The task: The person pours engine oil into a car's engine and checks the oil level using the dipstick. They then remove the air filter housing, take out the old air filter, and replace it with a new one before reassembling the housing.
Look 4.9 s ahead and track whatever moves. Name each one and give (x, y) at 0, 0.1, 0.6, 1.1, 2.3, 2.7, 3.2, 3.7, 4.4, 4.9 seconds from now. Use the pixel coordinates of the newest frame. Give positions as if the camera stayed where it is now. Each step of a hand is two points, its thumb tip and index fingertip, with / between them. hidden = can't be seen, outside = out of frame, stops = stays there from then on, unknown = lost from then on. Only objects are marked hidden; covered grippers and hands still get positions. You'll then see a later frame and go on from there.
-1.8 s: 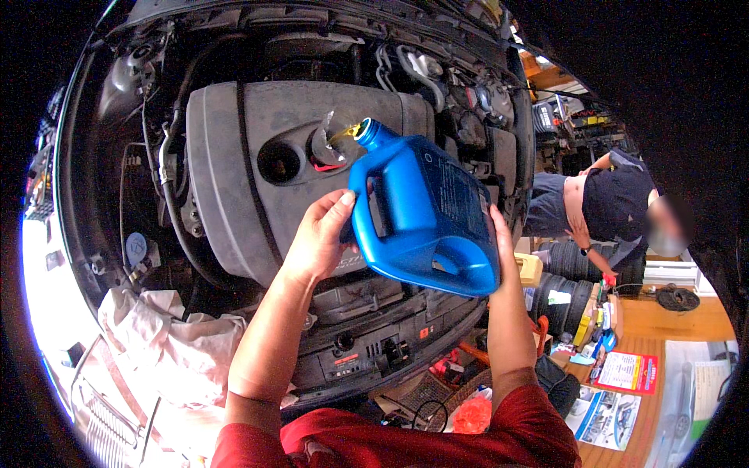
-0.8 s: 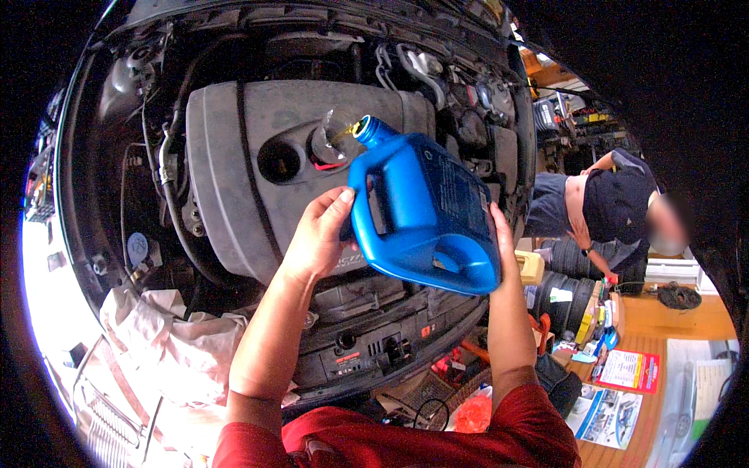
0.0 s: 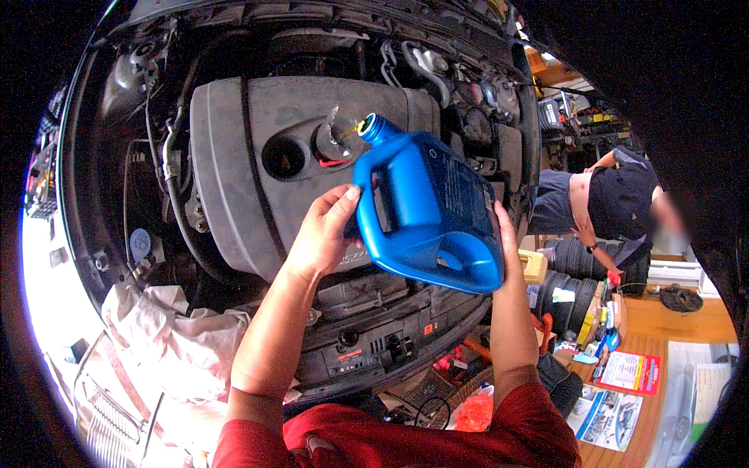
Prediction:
blue engine oil jug: (428, 208) (428, 208) (428, 208) (424, 208) (436, 277) (465, 328) (487, 328) (478, 332) (473, 327) (473, 327)
blue jug cap: hidden hidden hidden hidden hidden hidden hidden hidden (438, 341) (465, 395)
left hand: (354, 187)/(373, 190) (355, 186)/(373, 194) (353, 184)/(369, 197) (352, 183)/(367, 195) (503, 352)/(478, 314) (508, 383)/(505, 371) (515, 358)/(511, 354) (504, 362)/(497, 356) (452, 327)/(451, 328) (471, 384)/(471, 381)
right hand: (497, 200)/(468, 201) (497, 199)/(468, 199) (495, 198)/(464, 198) (493, 197)/(458, 197) (454, 260)/(422, 241) (469, 318)/(449, 305) (490, 323)/(480, 309) (489, 326)/(484, 313) (512, 351)/(500, 346) (455, 402)/(471, 385)

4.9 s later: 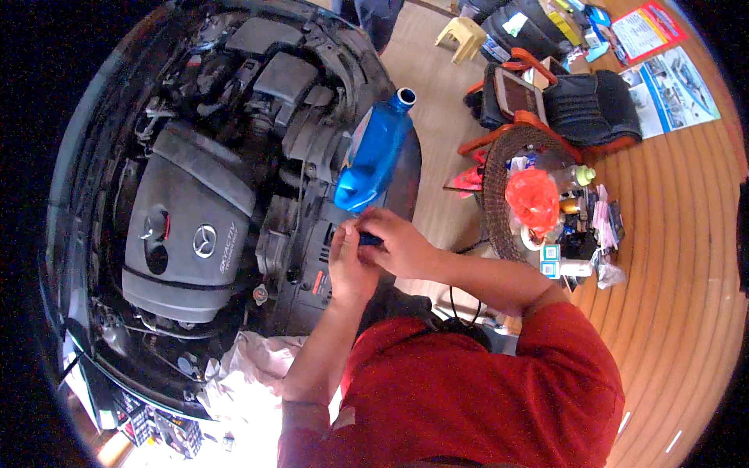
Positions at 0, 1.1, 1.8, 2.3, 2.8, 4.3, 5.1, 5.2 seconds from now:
blue jug cap: (367, 239) (406, 92) (400, 97) (407, 95) (407, 96) (374, 142) stops
left hand: (348, 228)/(362, 219) (344, 265)/(350, 246) (309, 322)/(309, 307) (306, 335)/(305, 325) (293, 351)/(292, 344) (282, 415)/(290, 400) (229, 388)/(227, 386) (231, 380)/(228, 381)
right hand: (364, 255)/(358, 226) (415, 103)/(404, 81) (404, 103)/(400, 86) (403, 94)/(417, 74) (407, 87)/(426, 73) (303, 258)/(297, 225) (278, 278)/(278, 269) (257, 278)/(259, 272)

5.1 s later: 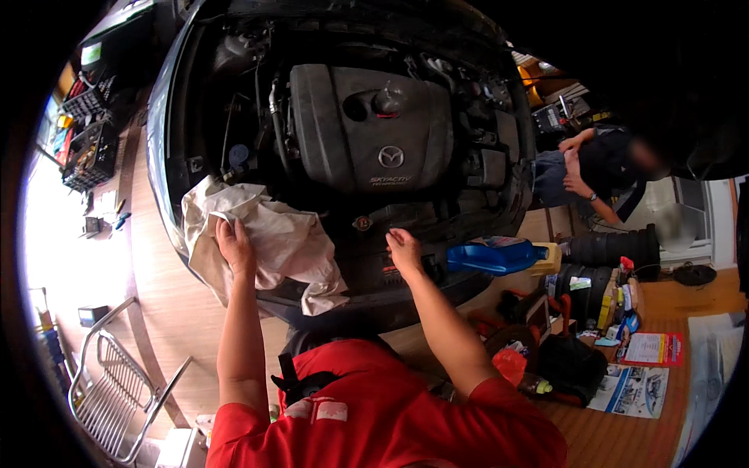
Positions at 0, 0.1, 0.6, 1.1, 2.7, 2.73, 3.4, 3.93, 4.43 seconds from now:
left hand: (238, 220)/(234, 217) (242, 219)/(233, 216) (255, 224)/(237, 218) (258, 228)/(239, 219) (259, 226)/(241, 222) (259, 226)/(241, 222) (259, 230)/(240, 223) (255, 233)/(236, 226) (250, 234)/(234, 224)
right hand: (387, 234)/(389, 230) (382, 216)/(380, 215) (354, 122)/(357, 126) (356, 119)/(360, 124) (356, 115)/(357, 119) (356, 115)/(357, 119) (352, 119)/(354, 120) (350, 119)/(350, 122) (349, 119)/(348, 123)

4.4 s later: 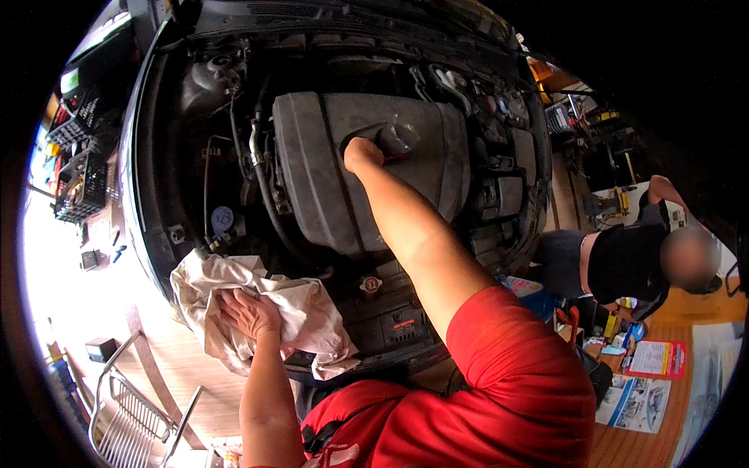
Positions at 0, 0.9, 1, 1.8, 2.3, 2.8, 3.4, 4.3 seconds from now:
yellow-handled oil dipstick: hidden hidden hidden (395, 131) (568, 208) (494, 340) (461, 380) (455, 368)
left hand: (255, 296)/(235, 288) (257, 294)/(237, 287) (259, 294)/(238, 287) (262, 290)/(240, 284) (405, 203)/(410, 201) (402, 273)/(415, 268) (327, 343)/(340, 337) (349, 325)/(350, 335)
right hand: (358, 153)/(358, 156) (362, 152)/(363, 157) (361, 151)/(363, 153) (398, 116)/(410, 122) (629, 213)/(618, 230) (584, 401)/(586, 397) (578, 404)/(584, 396) (565, 387)/(557, 394)

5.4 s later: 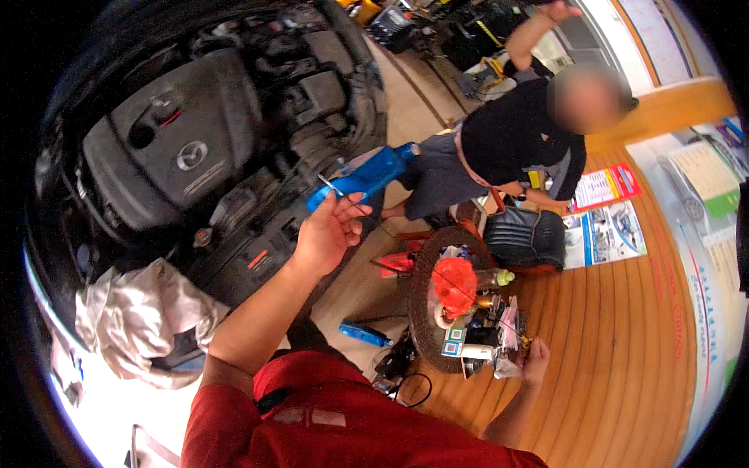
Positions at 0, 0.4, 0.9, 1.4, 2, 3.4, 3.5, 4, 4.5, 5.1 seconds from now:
yellow-handled oil dipstick: (431, 269) (496, 250) (487, 246) (483, 236) (489, 237) (257, 86) (252, 80) (222, 84) (213, 77) (133, 40)
left hand: (329, 193)/(359, 197) (448, 172)/(463, 183) (447, 172)/(458, 185) (443, 165)/(453, 179) (451, 166)/(460, 180) (173, 118)/(183, 112) (172, 119)/(180, 113) (163, 125)/(173, 118) (161, 126)/(171, 120) (157, 188)/(163, 181)
right hand: (536, 338)/(529, 349) (553, 322)/(547, 328) (535, 315)/(530, 322) (529, 304)/(524, 309) (529, 304)/(524, 309) (486, 51)/(484, 45) (476, 30)/(473, 23) outside outside (140, 4)/(147, 4)

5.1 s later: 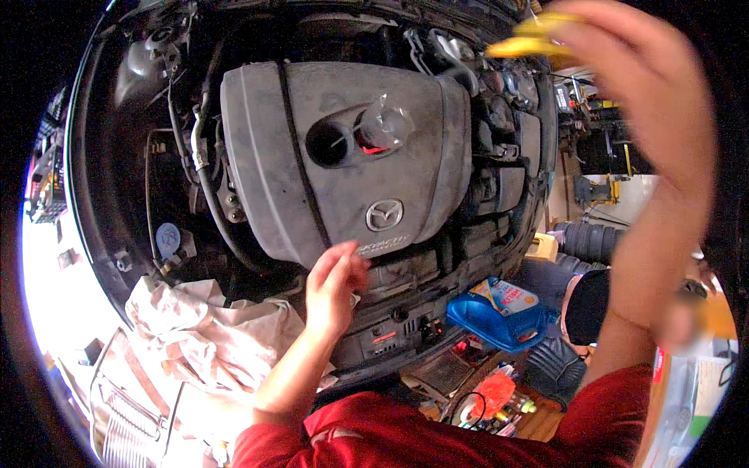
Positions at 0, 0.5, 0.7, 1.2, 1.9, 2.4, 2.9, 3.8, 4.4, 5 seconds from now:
yellow-handled oil dipstick: (474, 61) (360, 100) (338, 142) hidden hidden hidden hidden hidden hidden hidden
clear cut-bottle funnel with red neck: (383, 126) (383, 126) (383, 126) (383, 126) (394, 113) (254, 351) (219, 320) (205, 333) (228, 340) (227, 345)
black oil filler cap: (399, 315) (399, 315) (399, 315) (399, 315) (399, 315) (399, 315) (399, 315) (394, 307) (378, 129) (362, 128)
white cloth: (213, 335) (213, 335) (213, 335) (213, 335) (213, 335) (198, 324) (213, 325) (222, 324) (225, 331) (227, 336)
left hand: (340, 256)/(346, 244) (217, 345)/(202, 333) (227, 333)/(209, 320) (227, 333)/(211, 320) (225, 328)/(209, 318) (198, 359)/(189, 356) (226, 335)/(200, 325) (221, 337)/(194, 328) (239, 344)/(214, 330) (243, 353)/(219, 337)
right hand: (560, 31)/(541, 26) (366, 94)/(373, 91) (344, 134)/(358, 134) (324, 149)/(325, 151) (399, 133)/(409, 132) (271, 361)/(274, 352) (241, 350)/(244, 340) (382, 309)/(405, 294) (392, 142)/(385, 121) (376, 138)/(368, 124)

